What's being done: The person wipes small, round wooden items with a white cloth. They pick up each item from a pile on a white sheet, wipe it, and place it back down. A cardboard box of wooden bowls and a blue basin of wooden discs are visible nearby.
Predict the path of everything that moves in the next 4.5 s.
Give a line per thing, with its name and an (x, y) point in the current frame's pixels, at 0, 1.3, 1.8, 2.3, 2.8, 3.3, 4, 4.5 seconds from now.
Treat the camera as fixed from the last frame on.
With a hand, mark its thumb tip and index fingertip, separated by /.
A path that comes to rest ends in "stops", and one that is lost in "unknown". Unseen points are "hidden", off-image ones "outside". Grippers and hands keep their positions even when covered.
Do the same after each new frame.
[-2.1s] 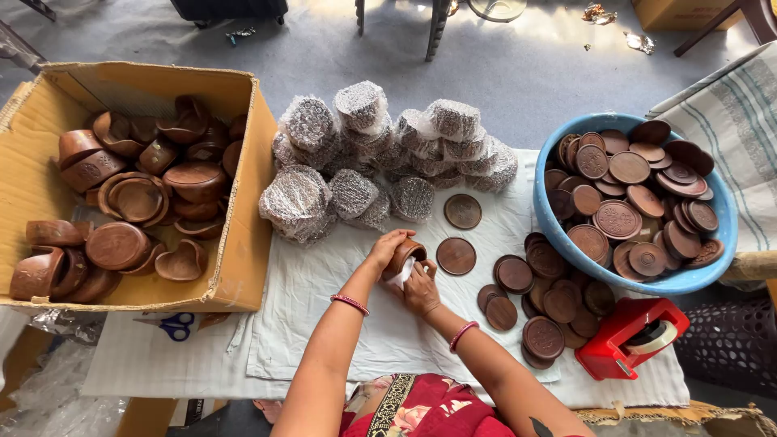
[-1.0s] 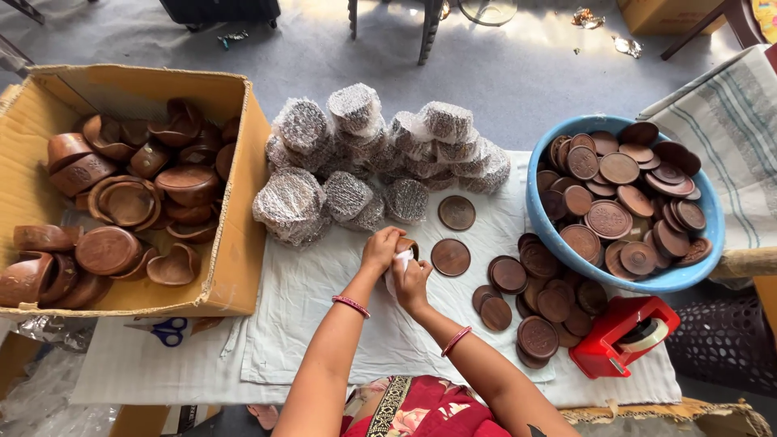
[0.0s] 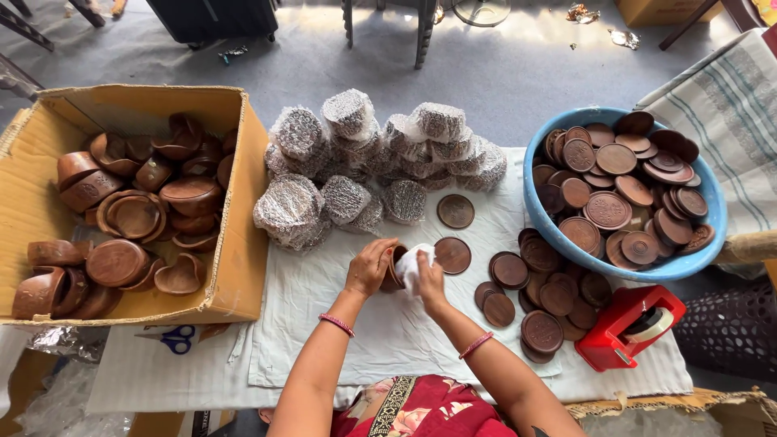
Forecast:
small round brown wooden bowl: (393, 268) (396, 263) (412, 260) (417, 257) stops
white wiping cloth: (414, 265) (409, 257) (411, 259) (416, 261) (422, 264) (421, 257) (424, 266) (430, 243)
left hand: (389, 249)/(394, 239) (414, 290)/(375, 238) (410, 280)/(410, 233) (409, 266)/(427, 227) (408, 278)/(434, 233) stops
right hand: (420, 253)/(410, 265) (406, 283)/(402, 281) (416, 267)/(415, 258) (419, 262)/(412, 250) (420, 270)/(420, 253) (421, 274)/(418, 265) (413, 261)/(407, 244) (424, 265)/(419, 251)

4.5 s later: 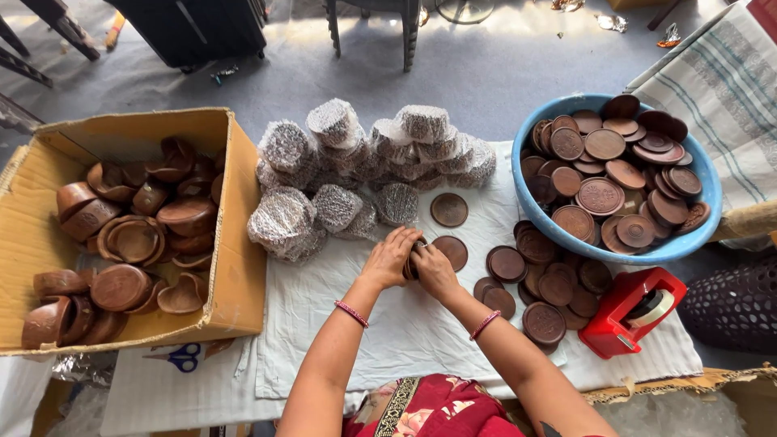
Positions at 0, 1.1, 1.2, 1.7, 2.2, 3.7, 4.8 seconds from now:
small round brown wooden bowl: (413, 260) (412, 266) (411, 268) (412, 272) (411, 273) (394, 279) (394, 278)
white wiping cloth: (421, 245) (421, 277) (421, 279) (439, 259) (428, 289) (395, 250) (398, 260)
left hand: (408, 279)/(420, 232) (407, 273)/(429, 242) (404, 273)/(425, 242) (406, 285)/(421, 244) (407, 279)/(427, 250) (364, 266)/(381, 273) (363, 265)/(381, 270)
right hand: (417, 267)/(412, 253) (414, 273)/(413, 263) (412, 262)/(406, 256) (418, 278)/(414, 267) (416, 274)/(407, 269) (401, 262)/(399, 250) (401, 266)/(403, 238)

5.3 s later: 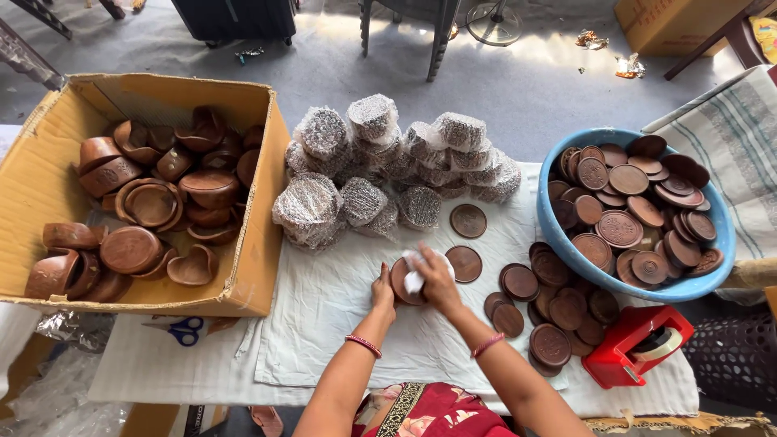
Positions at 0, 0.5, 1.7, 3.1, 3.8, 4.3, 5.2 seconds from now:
white wiping cloth: (415, 273) (393, 282) (429, 255) (426, 275) (422, 288) (421, 273) (440, 275)
right hand: (425, 273)/(408, 259) (393, 292)/(398, 284) (400, 247)/(405, 223) (383, 278)/(388, 248) (385, 279)/(381, 263) (404, 269)/(400, 254) (402, 256)/(405, 242)

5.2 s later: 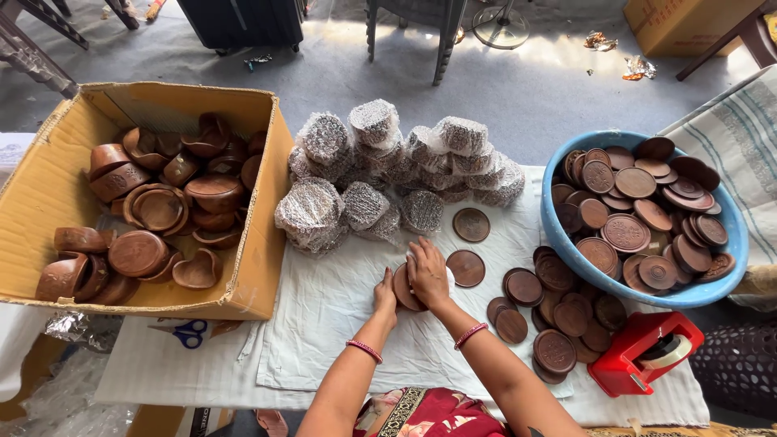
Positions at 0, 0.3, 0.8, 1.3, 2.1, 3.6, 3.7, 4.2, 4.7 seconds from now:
small round brown wooden bowl: (410, 288) (416, 281) (412, 277) (421, 256) (411, 261) (409, 266) (416, 266) (426, 281) (429, 276)
white wiping cloth: (442, 277) (434, 294) (428, 286) (429, 272) (437, 256) (411, 249) (426, 247) (418, 252) (424, 246)
left hand: (388, 267)/(401, 272) (385, 268)/(401, 268) (380, 264)/(401, 263) (394, 239)/(411, 241) (391, 242)/(403, 254) (404, 244)/(407, 250) (410, 254)/(413, 257) (416, 266)/(420, 261) (410, 256)/(418, 265)
right hand: (404, 258)/(407, 244) (394, 288)/(390, 267) (383, 284)/(382, 262) (393, 266)/(399, 247) (401, 256)/(402, 242) (417, 250)/(415, 229) (430, 234)/(425, 218) (430, 236)/(416, 237) (428, 234)/(427, 242)

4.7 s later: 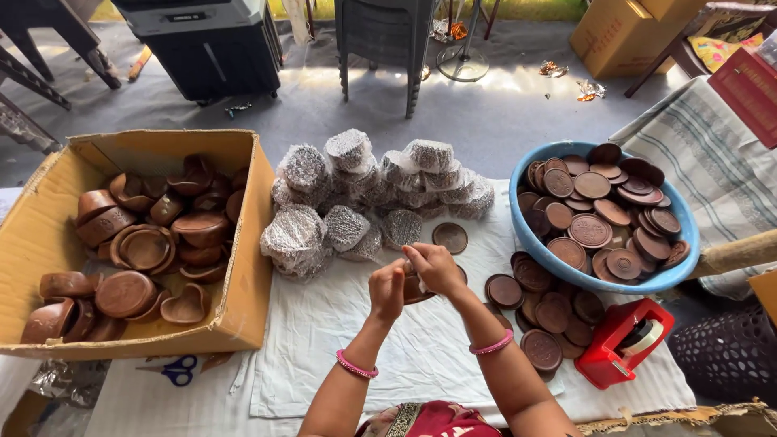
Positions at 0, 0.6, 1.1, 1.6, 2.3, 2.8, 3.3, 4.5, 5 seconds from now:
small round brown wooden bowl: (414, 285) (417, 286) (401, 265) (423, 289) (414, 271) (389, 291) (394, 294) (389, 284) (394, 287)
white wiping cloth: (408, 260) (435, 281) (406, 261) (441, 285) (428, 300) (397, 280) (400, 281) (391, 299) (387, 306)
left hand: (395, 267)/(404, 278) (406, 267)/(406, 281) (376, 262)/(401, 256) (420, 272)/(423, 268) (429, 290)/(418, 278) (400, 299)/(386, 287) (398, 285)/(391, 269) (379, 267)/(384, 260) (385, 271)/(389, 264)
right hand: (410, 248)/(411, 257) (417, 247)/(419, 261) (403, 278)/(405, 257) (427, 248)/(408, 255) (438, 275)/(424, 269) (401, 273)/(408, 268) (396, 277)/(401, 287) (391, 288)/(391, 291) (386, 304)/(393, 294)

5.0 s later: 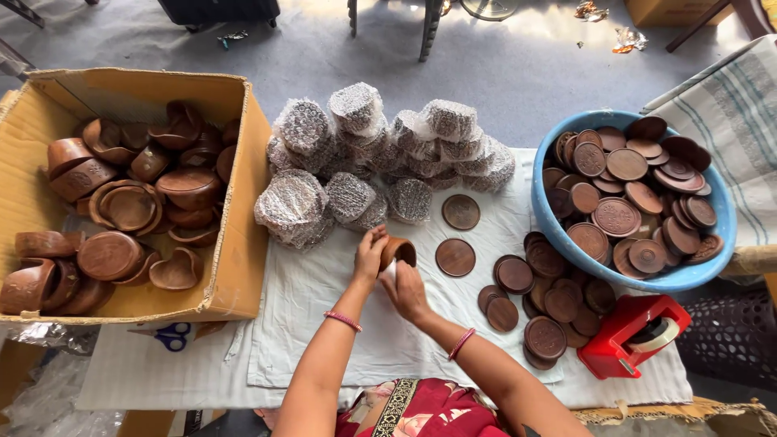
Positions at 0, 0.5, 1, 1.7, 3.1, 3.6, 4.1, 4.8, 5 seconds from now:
small round brown wooden bowl: (397, 255) (398, 253) (403, 263) (401, 258) (401, 263) (410, 275) (411, 270) (419, 266) (419, 257)
white wiping cloth: (388, 276) (392, 272) (396, 281) (413, 259) (409, 276) (410, 240) (421, 244) (427, 231) (423, 279)
left hand: (388, 238)/(392, 230) (391, 233)/(395, 227) (400, 238)/(406, 233) (397, 229)/(403, 232) (412, 248)/(407, 240) (405, 265)/(402, 219) (400, 261)/(411, 223) (410, 256)/(424, 226) (406, 256)/(419, 228)
right hand: (387, 275)/(395, 263) (391, 273)/(396, 261) (392, 279)/(400, 269) (404, 280)/(405, 265) (402, 292)/(400, 279) (414, 259)/(410, 239) (417, 258)/(425, 254) (424, 246)/(425, 242) (425, 254)/(428, 248)

